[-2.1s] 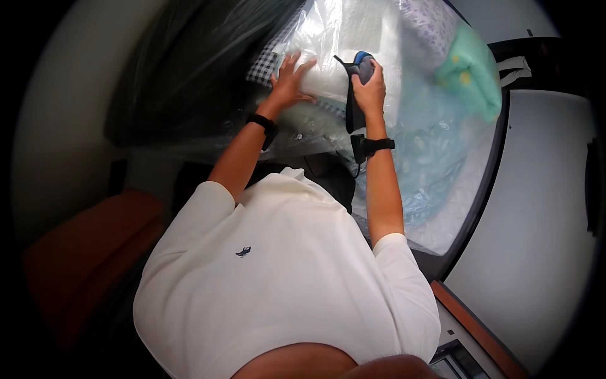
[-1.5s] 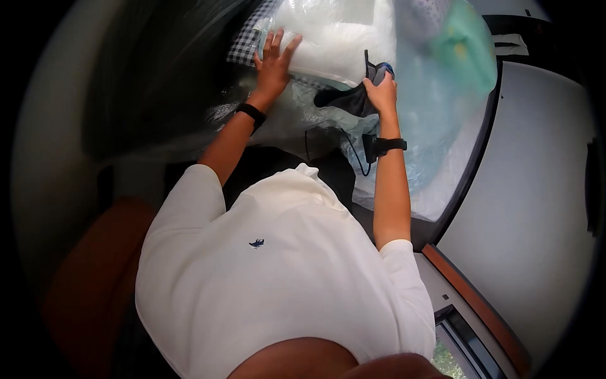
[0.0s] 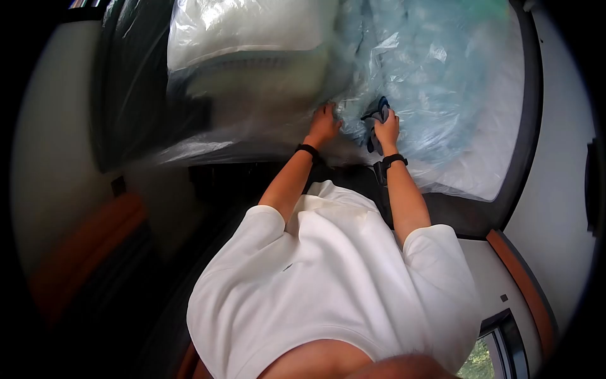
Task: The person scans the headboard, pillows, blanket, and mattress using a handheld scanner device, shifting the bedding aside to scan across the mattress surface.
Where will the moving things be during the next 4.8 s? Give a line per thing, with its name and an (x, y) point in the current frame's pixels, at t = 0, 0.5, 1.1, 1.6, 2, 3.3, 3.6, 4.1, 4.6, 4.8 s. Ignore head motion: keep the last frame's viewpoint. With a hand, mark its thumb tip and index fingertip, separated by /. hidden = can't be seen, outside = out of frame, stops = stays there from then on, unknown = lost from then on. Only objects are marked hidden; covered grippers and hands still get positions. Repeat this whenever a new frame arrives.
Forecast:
blue and gray cloth: (375, 121) (399, 159) (411, 111) (435, 135) (422, 95) (453, 153) (470, 113) (449, 153) (445, 130) (423, 89)
clear plastic sheet: (346, 62) (346, 62) (362, 45) (362, 42) (358, 53) (350, 40) (356, 36) (370, 50) stops
left hand: (339, 119)/(332, 101) (357, 96)/(350, 82) (377, 91)/(354, 76) (369, 86)/(356, 85) (354, 90)/(339, 84) (383, 130)/(375, 121) (357, 137)/(350, 134) (413, 138)/(406, 115) (409, 143)/(397, 118) (409, 120)/(395, 108)
right hand: (374, 117)/(382, 106) (411, 147)/(412, 140) (419, 122)/(415, 99) (440, 140)/(441, 123) (416, 105)/(412, 90) (450, 158)/(449, 151) (458, 121)/(460, 108) (447, 161)/(449, 151) (449, 127)/(449, 111) (444, 104)/(438, 89)

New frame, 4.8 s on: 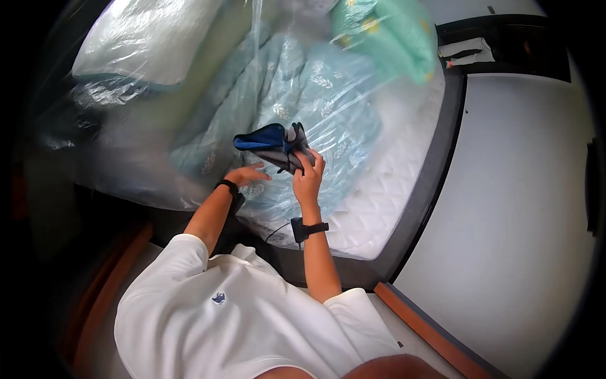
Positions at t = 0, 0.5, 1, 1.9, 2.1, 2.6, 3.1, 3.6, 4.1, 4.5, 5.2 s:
blue and gray cloth: (277, 146) (269, 129) (331, 182) (339, 162) (344, 183) (321, 105) (359, 162) (342, 176) (324, 206) (297, 204) (286, 179)
clear plastic sheet: (263, 99) (263, 99) (262, 103) (275, 144) stops
left hand: (268, 176)/(260, 162) (260, 183)/(256, 166) (266, 174)/(263, 168) (300, 144)/(304, 133) (317, 141)/(323, 124) (314, 150)/(319, 125) (315, 148)/(321, 123) (296, 190)/(302, 176) (276, 192)/(283, 175) (285, 210)/(297, 187) (282, 192)/(289, 172)
right hand: (300, 165)/(294, 148) (275, 147)/(272, 131) (330, 192)/(337, 193) (323, 159)/(346, 145) (347, 187)/(349, 175) (325, 111)/(316, 98) (348, 177)/(355, 165) (335, 185)/(345, 175) (319, 217)/(325, 204) (300, 208)/(304, 196) (315, 197)/(325, 181)

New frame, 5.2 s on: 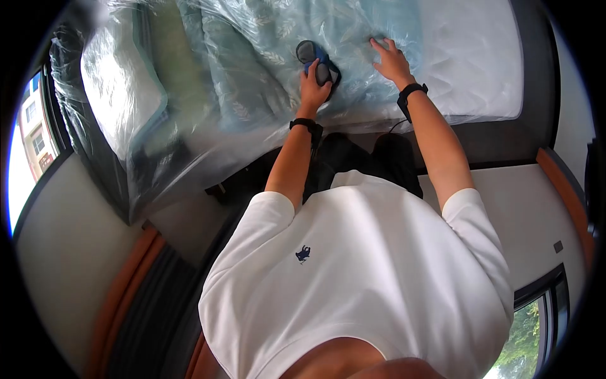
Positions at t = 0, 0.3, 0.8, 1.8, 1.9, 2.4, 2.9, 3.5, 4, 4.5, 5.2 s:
blue and gray cloth: (319, 65) (355, 59) (267, 87) (284, 90) (283, 91) (213, 84) (221, 118) (230, 111) (281, 82) (449, 81) (363, 46)
clear plastic sheet: (279, 47) (279, 47) (279, 47) (279, 47) (279, 47) (279, 47) (279, 47) (279, 47) (250, 34) (295, 18) (309, 21)
left hand: (327, 81)/(316, 57) (362, 79)/(353, 56) (264, 93)/(252, 86) (289, 96)/(283, 94) (286, 98)/(279, 94) (218, 97)/(209, 91) (226, 125)/(209, 120) (253, 126)/(230, 113) (273, 126)/(270, 130) (364, 67)/(334, 71) (356, 92)/(340, 98)
right hand: (376, 62)/(371, 37) (378, 59)/(370, 36) (373, 58)/(368, 37) (361, 64)/(369, 38) (359, 68)/(368, 41) (258, 116)/(239, 95) (245, 111)/(226, 96) (250, 128)/(224, 112) (296, 80)/(289, 69) (458, 84)/(455, 74) (371, 58)/(347, 58)

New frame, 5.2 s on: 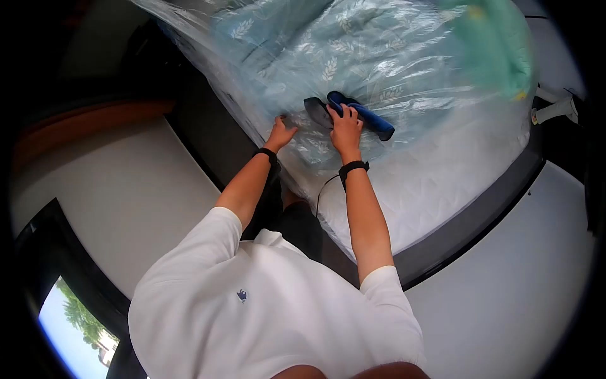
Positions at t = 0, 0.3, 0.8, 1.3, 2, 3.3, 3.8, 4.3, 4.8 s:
blue and gray cloth: (347, 114) (357, 157) (361, 115) (321, 153) (342, 124) (368, 235) (356, 186) (371, 182) (370, 199)
clear plastic sheet: (350, 62) (329, 74) (309, 58) (315, 69) (313, 88) (332, 140) (354, 137) (346, 141) (364, 155)
light blue leaf-patterned blanket: (341, 66) (341, 66) (341, 66) (341, 66) (311, 84) (311, 91) (337, 93) (340, 113) (386, 144)
left hand: (296, 124)/(282, 113) (283, 129)/(280, 115) (319, 99)/(324, 91) (285, 125)/(285, 114) (283, 121)/(271, 117) (326, 147)/(325, 140) (318, 187)/(321, 171) (325, 159)/(322, 150) (328, 197)/(327, 180)
right hand: (338, 124)/(330, 104) (346, 166)/(347, 151) (349, 128)/(358, 111) (325, 160)/(332, 137) (333, 131)/(351, 114) (364, 239)/(379, 233) (341, 184)/(351, 173) (363, 159)/(372, 151) (363, 201)/(373, 192)

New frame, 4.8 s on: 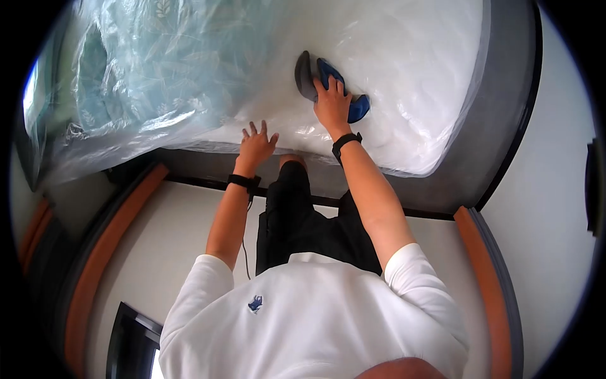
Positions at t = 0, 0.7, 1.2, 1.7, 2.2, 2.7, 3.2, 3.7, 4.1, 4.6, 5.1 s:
blue and gray cloth: (328, 85) (442, 165) (378, 152) (454, 169) (521, 170) (515, 145) (517, 87) (480, 33) hidden (485, 6) hidden
left hand: (278, 131)/(263, 115) (372, 151)/(360, 125) (378, 152)/(385, 134) (457, 177)/(451, 163) (530, 187)/(512, 178) (506, 134)/(503, 137) (510, 86)/(502, 96) (469, 32)/(469, 39) unknown
right hand: (322, 96)/(319, 75) (435, 177)/(449, 166) (387, 194)/(396, 158) (457, 194)/(475, 156) (528, 165)/(525, 162) (535, 158)/(531, 152) (530, 89)/(522, 70) (500, 20)/(483, 7) unknown

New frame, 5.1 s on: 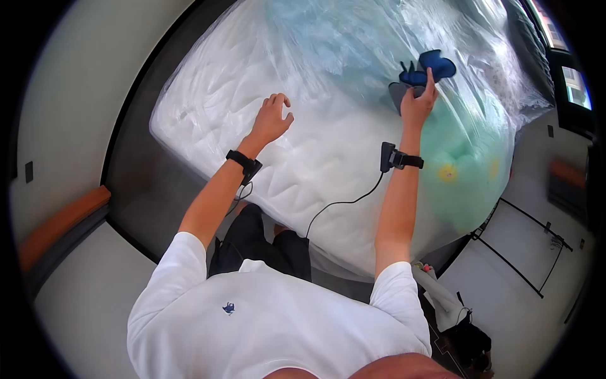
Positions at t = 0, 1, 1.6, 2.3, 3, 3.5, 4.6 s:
blue and gray cloth: (420, 78) (371, 120) (402, 150) (399, 171) (372, 219) (365, 234) (326, 188)
left hand: (291, 113)/(288, 102) (341, 117)/(338, 94) (348, 110)/(345, 95) (346, 111)/(338, 95) (353, 113)/(354, 96) (290, 164)/(294, 150) (269, 170)/(264, 142)
right hand: (410, 89)/(426, 70) (365, 129)/(372, 123) (389, 147)/(398, 144) (388, 173)/(398, 173) (362, 215)/(372, 220) (363, 230)/(373, 232) (320, 198)/(327, 189)

